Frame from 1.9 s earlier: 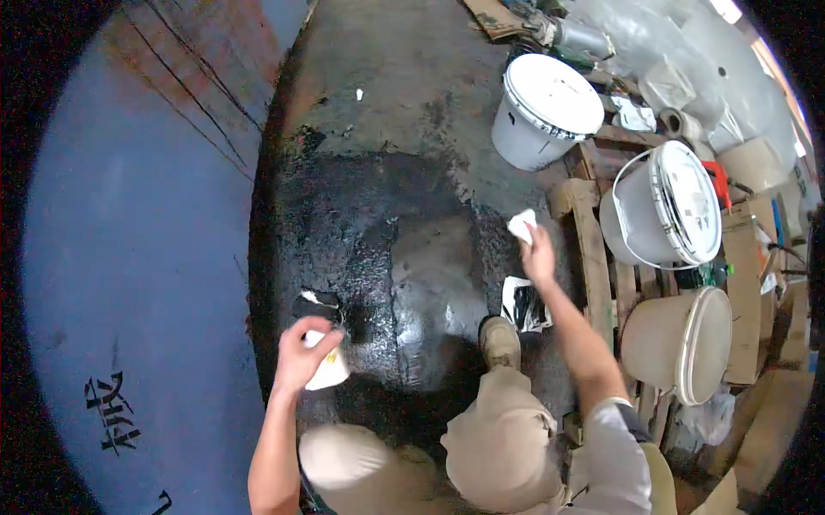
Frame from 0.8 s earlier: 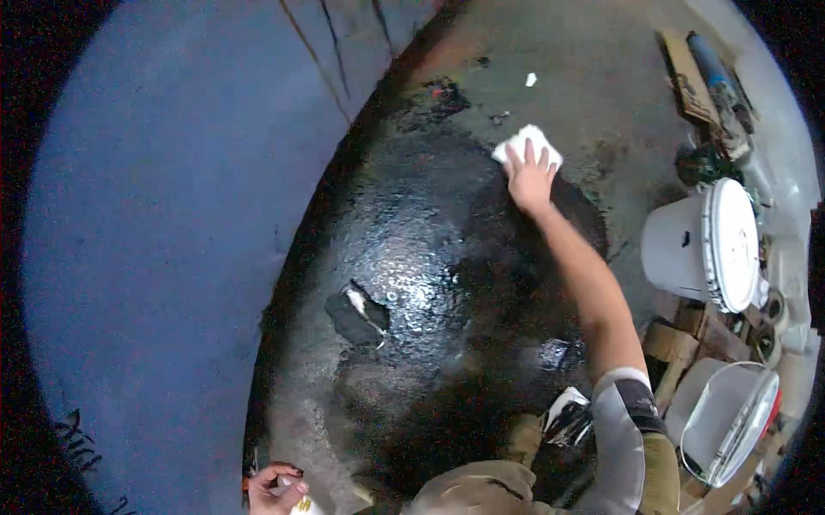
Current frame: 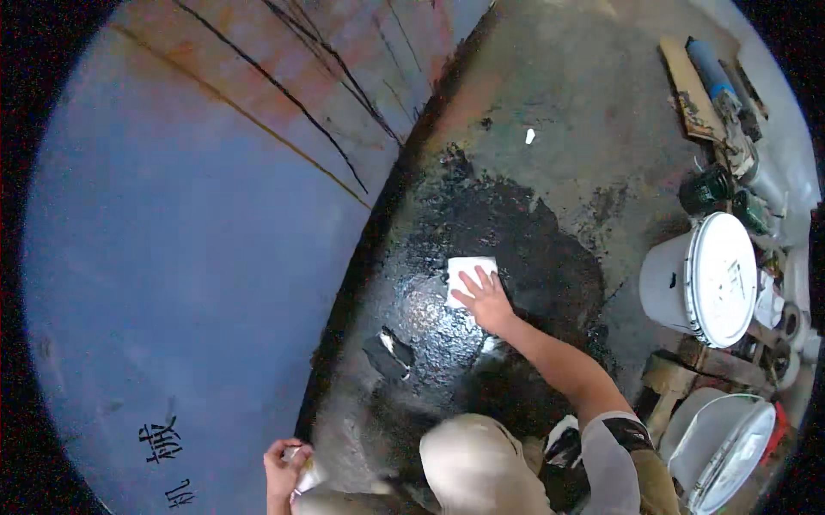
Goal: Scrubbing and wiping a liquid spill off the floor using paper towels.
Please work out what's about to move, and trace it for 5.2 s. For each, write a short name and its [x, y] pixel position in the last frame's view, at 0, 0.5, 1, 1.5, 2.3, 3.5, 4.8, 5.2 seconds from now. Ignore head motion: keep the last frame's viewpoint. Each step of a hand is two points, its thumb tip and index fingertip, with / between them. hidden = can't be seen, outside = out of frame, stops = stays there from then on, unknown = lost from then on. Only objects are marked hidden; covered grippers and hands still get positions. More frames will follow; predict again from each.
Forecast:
folded white paper towel: [470, 279] [508, 151] [440, 233] [507, 218] [502, 196] [418, 206] [453, 134] [453, 260]
bunch of white paper towels with yellow print: [307, 471] [368, 426] [363, 411] [369, 414] [371, 417] [367, 402] [370, 395] [378, 401]
left hand: [309, 450]/[303, 446] [371, 409]/[364, 402] [367, 396]/[361, 386] [374, 403]/[369, 392] [375, 407]/[368, 395] [374, 391]/[370, 379] [369, 387]/[366, 373] [382, 384]/[379, 373]
right hand: [477, 301]/[462, 289] [492, 163]/[494, 150] [444, 259]/[438, 253] [514, 208]/[514, 204] [493, 207]/[520, 192] [433, 214]/[433, 207] [456, 160]/[448, 147] [462, 295]/[454, 279]

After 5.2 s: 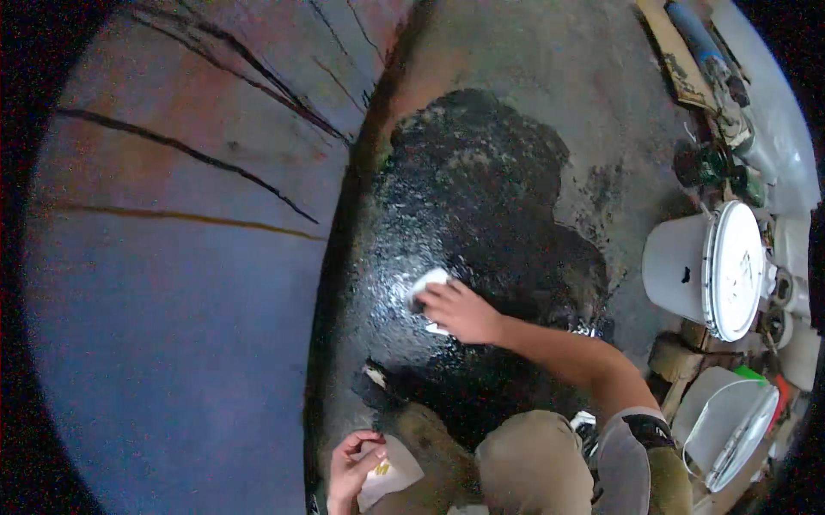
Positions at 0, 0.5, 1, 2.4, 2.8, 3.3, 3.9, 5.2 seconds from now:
folded white paper towel: [429, 290] [543, 201] [598, 265] [597, 303] [384, 348] [370, 352] stops
bunch of white paper towels with yellow print: [388, 469] [399, 471] [399, 471] [415, 465] [406, 476] [425, 421] [514, 360] [502, 309]
left hand: [387, 452]/[380, 438] [397, 459]/[388, 441] [397, 454]/[389, 438] [409, 452]/[398, 435] [396, 459]/[387, 444] [403, 413]/[401, 389] [475, 378]/[472, 377] [473, 402]/[466, 398]
right hand: [447, 325]/[435, 310] [528, 230]/[531, 219] [593, 289]/[592, 273] [588, 325]/[591, 306] [407, 376]/[394, 358] [438, 422]/[426, 394] [555, 343]/[546, 345] [513, 309]/[510, 293]

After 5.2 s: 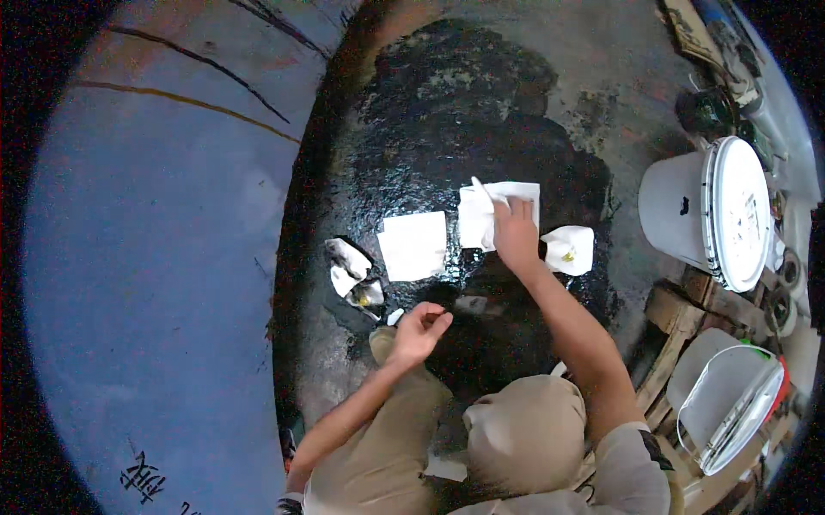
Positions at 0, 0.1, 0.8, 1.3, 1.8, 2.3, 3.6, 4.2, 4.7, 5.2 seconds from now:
bunch of white paper towels with yellow print: [487, 219] [461, 220] [490, 223] [561, 231] [571, 249] [593, 297] [588, 297] [609, 377] [616, 258] [622, 245]
black-streaked white paper towel: [561, 372] [561, 372] [561, 372] [561, 372] [561, 372] [561, 372] [561, 372] [576, 365] [591, 264] [600, 251]
left hand: [453, 318]/[447, 314] [454, 321]/[448, 318] [463, 328]/[458, 323] [465, 331]/[459, 326] [468, 329]/[463, 321] [473, 331]/[468, 323] [483, 333]/[477, 325] [491, 363]/[488, 362] [479, 375]/[479, 363] [478, 388]/[477, 376]
right hand: [499, 220]/[496, 203] [479, 228]/[474, 212] [499, 223]/[493, 210] [530, 235]/[561, 212] [567, 259]/[567, 240] [593, 301]/[601, 280] [586, 309]/[583, 294] [581, 387]/[611, 373] [610, 269]/[624, 251] [616, 257]/[633, 243]

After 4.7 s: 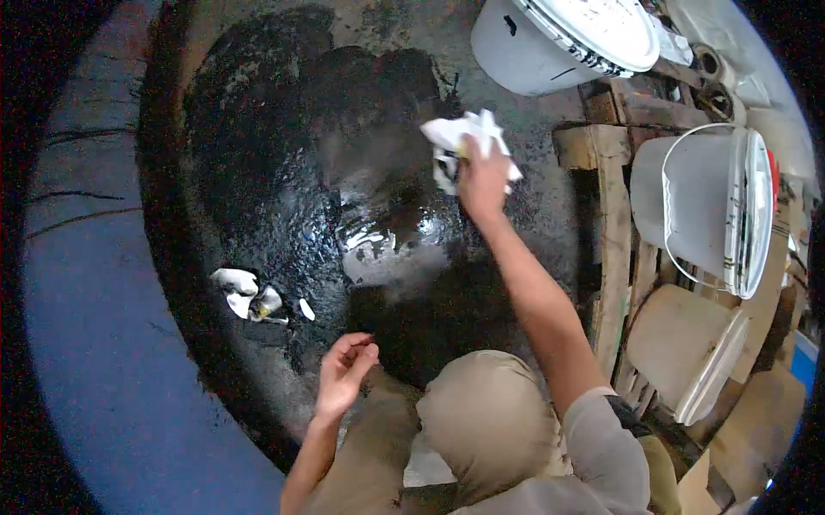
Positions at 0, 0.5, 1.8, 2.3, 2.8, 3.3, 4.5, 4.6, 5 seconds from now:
bunch of white paper towels with yellow print: [470, 149] [465, 131] [420, 185] [460, 240] [379, 249] [409, 278] [330, 268] [304, 211] [307, 248]
black-streaked white paper towel: [449, 171] [446, 152] hidden hidden hidden hidden hidden hidden hidden
left hand: [376, 349]/[373, 336] [384, 362]/[380, 350] [360, 393]/[361, 391] [377, 373]/[372, 368] [375, 369]/[373, 366] [377, 355]/[375, 353] [349, 358]/[351, 354] [349, 356]/[350, 352] [339, 361]/[342, 356]
right hand: [473, 163]/[474, 136] [468, 148]/[475, 121] [434, 211]/[423, 183] [462, 262]/[457, 232] [400, 259]/[385, 236] [416, 279]/[409, 259] [355, 280]/[334, 274] [331, 232]/[308, 221] [332, 262]/[308, 247]

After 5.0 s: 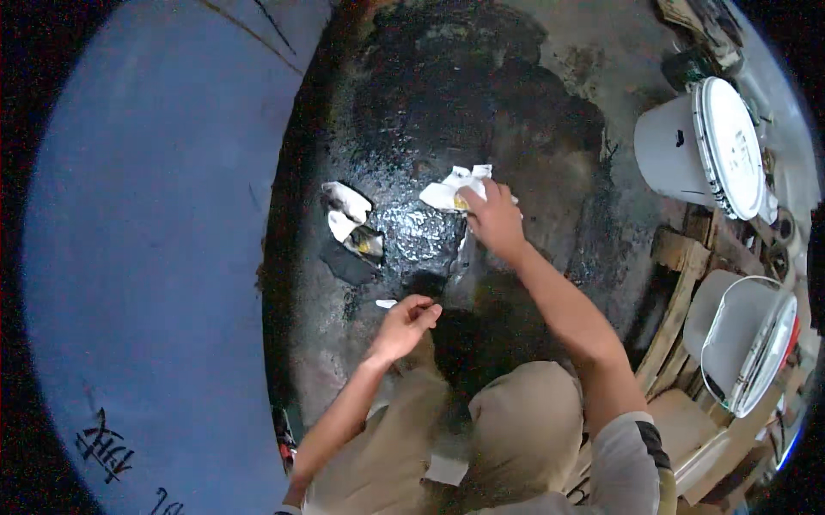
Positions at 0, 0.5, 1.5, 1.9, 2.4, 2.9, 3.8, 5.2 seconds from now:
folded white paper towel: [351, 218] [351, 218] [351, 218] [351, 218] [348, 221] [317, 202] stops
bunch of white paper towels with yellow print: [462, 192] [533, 231] [469, 328] [492, 251] [544, 190] [587, 124] outside [442, 179]
black-soaked paper towel: [347, 263] [347, 263] [347, 263] [347, 263] [345, 262] [307, 227] stops
small white scrap: [385, 303] [385, 303] [386, 310] [350, 287] hidden hidden hidden hidden
left hand: [440, 304]/[435, 302] [455, 305]/[450, 302] [389, 314]/[384, 307] [357, 292]/[353, 295] [338, 222]/[333, 212] [398, 170]/[391, 171] [303, 271]/[307, 270] [301, 250]/[305, 243]
right hand: [475, 217]/[465, 192] [540, 240]/[551, 228] [492, 353]/[478, 337] [515, 283]/[506, 253] [552, 227]/[551, 183] [584, 146]/[599, 112] [414, 5]/outside [478, 196]/[454, 170]

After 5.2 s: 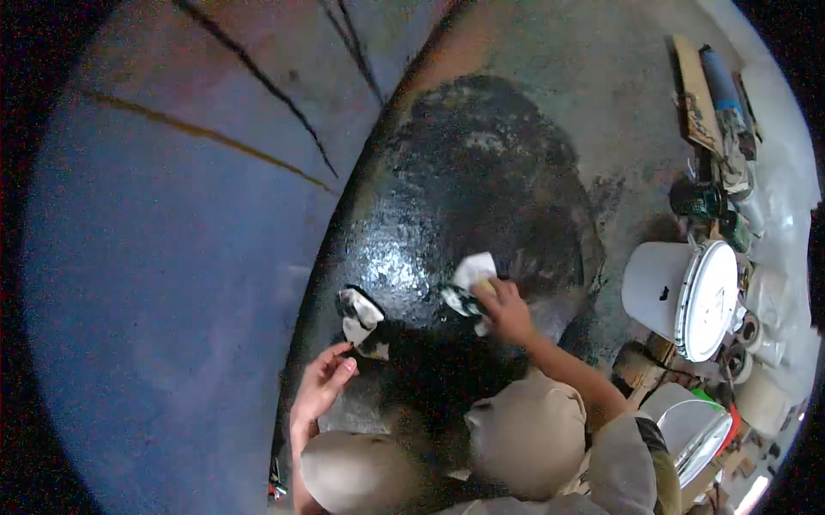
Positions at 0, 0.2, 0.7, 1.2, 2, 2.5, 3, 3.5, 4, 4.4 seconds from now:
folded white paper towel: [361, 318] [361, 318] [361, 318] [361, 318] [361, 318] [361, 318] [361, 318] [336, 370] [340, 353] [352, 247]
bunch of white paper towels with yellow print: [470, 286] [568, 202] [425, 333] [500, 94] [378, 258] [339, 307] [341, 299] [343, 338] [350, 321] [367, 213]
black-soaked paper towel: [361, 355] [361, 355] [361, 355] [361, 355] [361, 355] [361, 355] [361, 355] [338, 386] [341, 366] hidden
left hand: [356, 362]/[351, 346] [359, 356]/[354, 340] [371, 346]/[366, 330] [354, 374]/[347, 359] [360, 367]/[357, 355] [340, 385]/[339, 381] [337, 390]/[335, 383] [327, 395]/[331, 392] [334, 378]/[338, 378] [334, 384]/[335, 382]
right hand: [498, 305]/[483, 282] [568, 229]/[575, 202] [448, 350]/[432, 338] [499, 112]/[497, 89] [394, 272]/[384, 249] [361, 364]/[335, 325] [369, 318]/[348, 297] [363, 382]/[344, 357] [367, 374]/[340, 337] [380, 256]/[366, 231]

